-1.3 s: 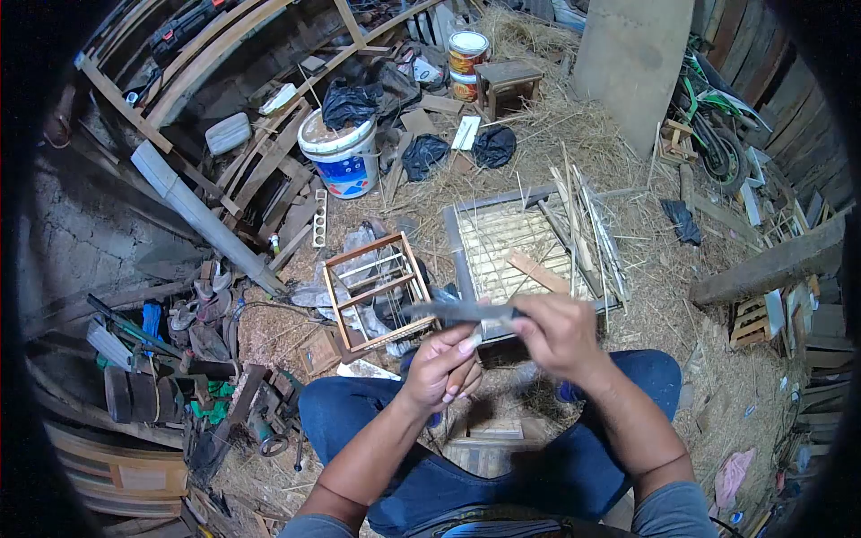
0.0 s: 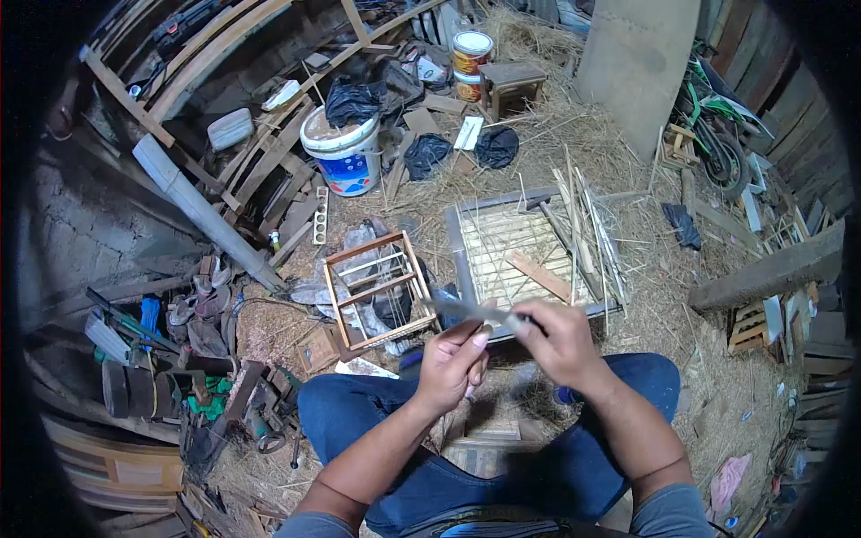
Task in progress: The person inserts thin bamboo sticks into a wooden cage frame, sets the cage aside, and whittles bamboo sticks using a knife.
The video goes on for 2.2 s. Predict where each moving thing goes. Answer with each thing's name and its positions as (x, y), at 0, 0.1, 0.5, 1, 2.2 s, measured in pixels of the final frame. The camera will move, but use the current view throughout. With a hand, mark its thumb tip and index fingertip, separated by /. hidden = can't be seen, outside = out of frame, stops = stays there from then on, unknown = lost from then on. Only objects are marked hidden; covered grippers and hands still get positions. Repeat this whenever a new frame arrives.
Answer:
knife with black handle: (484, 313) (471, 331) (481, 309) (484, 310) (484, 300)
right hand: (510, 327)/(514, 315) (502, 338)/(506, 324) (511, 321)/(518, 308) (511, 317)/(515, 305) (505, 315)/(502, 292)

